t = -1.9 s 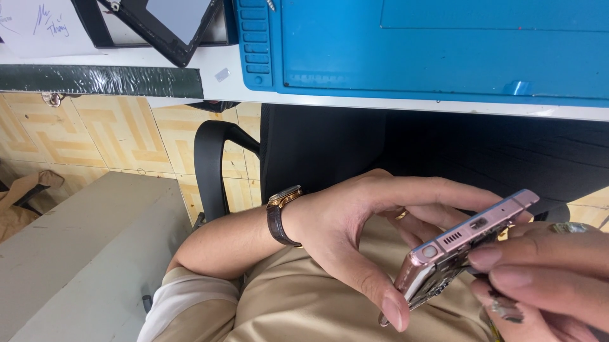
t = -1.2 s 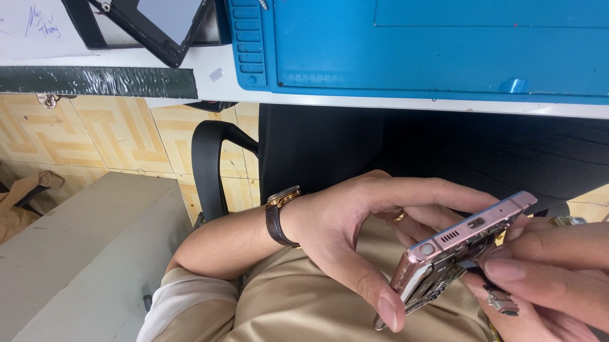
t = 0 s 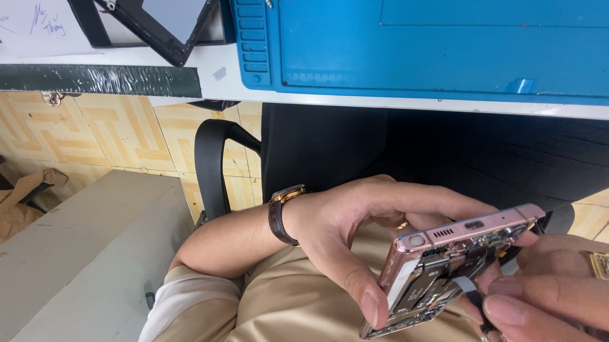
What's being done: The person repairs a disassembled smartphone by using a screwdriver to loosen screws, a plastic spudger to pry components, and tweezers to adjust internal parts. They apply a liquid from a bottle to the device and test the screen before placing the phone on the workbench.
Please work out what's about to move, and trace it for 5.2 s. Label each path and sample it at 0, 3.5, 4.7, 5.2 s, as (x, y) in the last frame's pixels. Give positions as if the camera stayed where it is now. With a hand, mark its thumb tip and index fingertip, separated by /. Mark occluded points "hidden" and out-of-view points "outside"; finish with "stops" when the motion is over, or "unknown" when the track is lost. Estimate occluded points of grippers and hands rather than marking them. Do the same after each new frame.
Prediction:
pink smartphone with back cover removed: (447, 273) (461, 287) (450, 285) (459, 265)
right hand: (498, 320)/(486, 294) (522, 292)/(464, 289) (512, 245)/(483, 283) (504, 281)/(525, 227)

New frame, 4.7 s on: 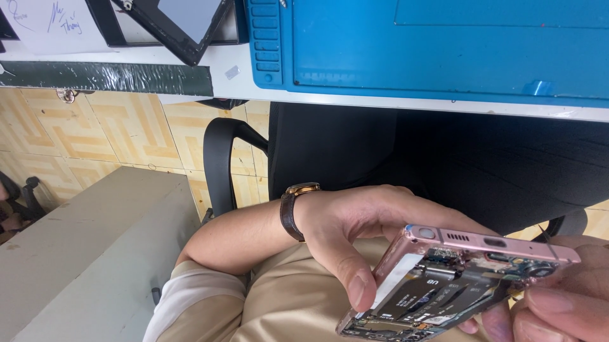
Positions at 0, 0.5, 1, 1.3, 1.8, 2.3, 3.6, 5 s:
pink smartphone with back cover removed: (452, 285) (461, 264) (465, 259) (463, 265) (462, 271) (449, 235) (446, 247) (445, 242)
metal tweezers with amber tape: (546, 235) hidden hidden hidden (595, 254) hidden (564, 239) hidden
left hand: (359, 302)/(496, 244) (390, 302)/(503, 217) (402, 294)/(501, 205) (395, 307)/(514, 219) (391, 314)/(512, 222) (422, 249)/(449, 199) (418, 292)/(450, 165) (415, 281)/(453, 157)
right hand: (518, 246)/(487, 284) (507, 282)/(530, 226) (538, 330)/(535, 278) (499, 290)/(501, 326) (516, 320)/(503, 290) (477, 293)/(463, 248) (468, 294)/(463, 288) (466, 298)/(477, 283)

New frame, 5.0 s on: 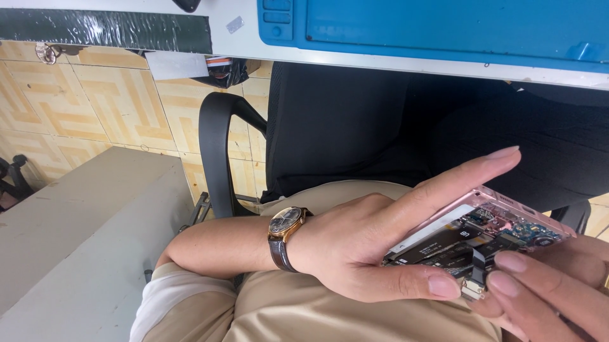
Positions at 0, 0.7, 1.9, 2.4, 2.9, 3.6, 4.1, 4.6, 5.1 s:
pink smartphone with back cover removed: (471, 242) (465, 230) (473, 236) (483, 238) (475, 246) stops
left hand: (450, 287)/(491, 154) (445, 263)/(480, 148) (451, 253)/(483, 159) (450, 254)/(479, 161) (445, 302)/(473, 166) (446, 293)/(477, 164) (447, 293)/(478, 164) (447, 293)/(477, 162) (444, 296)/(473, 161)
right hand: (483, 299)/(499, 284) (505, 258)/(574, 225) (486, 259)/(514, 261) (505, 307)/(566, 282) (471, 303)/(495, 309) (469, 303)/(514, 312) (470, 301)/(517, 306) (472, 293)/(523, 312) (471, 298)/(498, 311)

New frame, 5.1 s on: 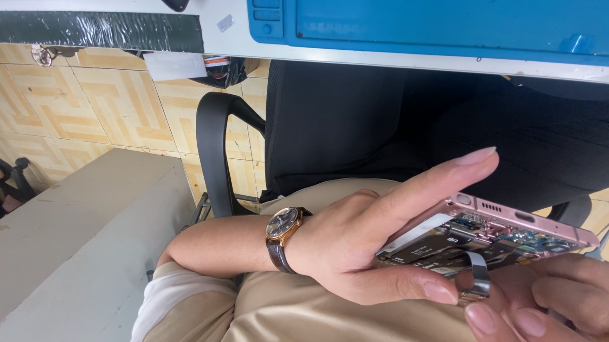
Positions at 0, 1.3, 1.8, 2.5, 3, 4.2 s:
pink smartphone with back cover removed: (475, 242) (472, 234) (460, 228) (455, 225) (453, 229) (445, 224)
left hand: (443, 298)/(471, 162) (447, 274)/(475, 150) (445, 232)/(476, 129) (452, 245)/(477, 123) (452, 247)/(490, 123) (398, 188)/(483, 101)
right hand: (472, 298)/(499, 311) (490, 266)/(540, 296) (545, 217)/(531, 204) (542, 210)/(527, 179) (537, 236)/(534, 191) (509, 227)/(506, 157)

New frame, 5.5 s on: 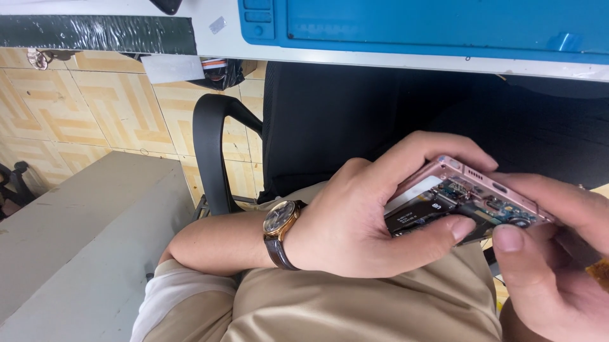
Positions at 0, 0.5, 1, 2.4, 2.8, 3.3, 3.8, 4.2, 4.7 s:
pink smartphone with back cover removed: (457, 207) (460, 215) (458, 237) (459, 219) (455, 210) (445, 204) (441, 205) (431, 206) (437, 203)
metal tweezers with amber tape: (580, 251) (584, 272) (584, 294) (579, 258) (572, 256) (566, 236) (557, 235) (545, 236) (554, 226)
left hand: (459, 221)/(479, 158) (462, 229)/(475, 183) (461, 244)/(469, 207) (458, 229)/(473, 186) (423, 205)/(472, 168) (423, 203)/(437, 175) (420, 204)/(443, 183) (412, 206)/(437, 187) (419, 205)/(445, 184)
right hand: (498, 232)/(496, 179) (489, 237)/(494, 203) (487, 254)/(486, 215) (490, 239)/(496, 207) (492, 234)/(497, 191) (492, 219)/(490, 175) (484, 220)/(484, 175) (473, 215)/(456, 182) (481, 211)/(477, 173)

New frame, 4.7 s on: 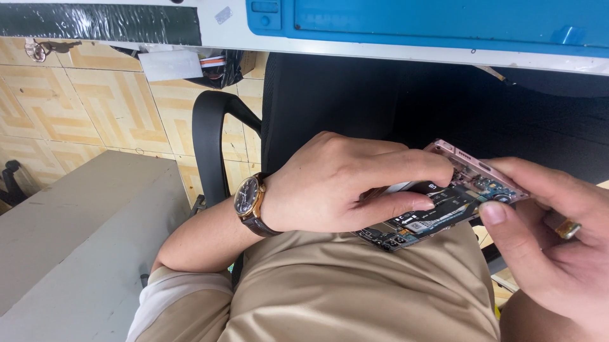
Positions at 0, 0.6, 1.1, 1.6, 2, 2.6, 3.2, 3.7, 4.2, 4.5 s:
pink smartphone with back cover removed: (442, 199) (442, 190) (535, 128) outside (551, 135) (546, 144) (505, 152) (537, 150) (579, 188) (591, 190)
metal tweezers with amber tape: (556, 221) (569, 197) outside outside (601, 279) (551, 278) (531, 290) (586, 307) outside outside
left hand: (425, 200)/(451, 179) (426, 191)/(442, 125) (451, 203)/(460, 160) (605, 207)/(597, 12) outside (551, 276)/outside (491, 273)/outside (462, 235)/(551, 104) (516, 272)/(592, 149) (548, 283)/outside
right hand: (484, 207)/(479, 170) (501, 190)/(494, 151) outside/(601, 168) outside (554, 175)/(607, 166) (555, 225)/(569, 228) (527, 225)/(540, 236) (554, 241)/(572, 237) (605, 234)/(584, 180) outside

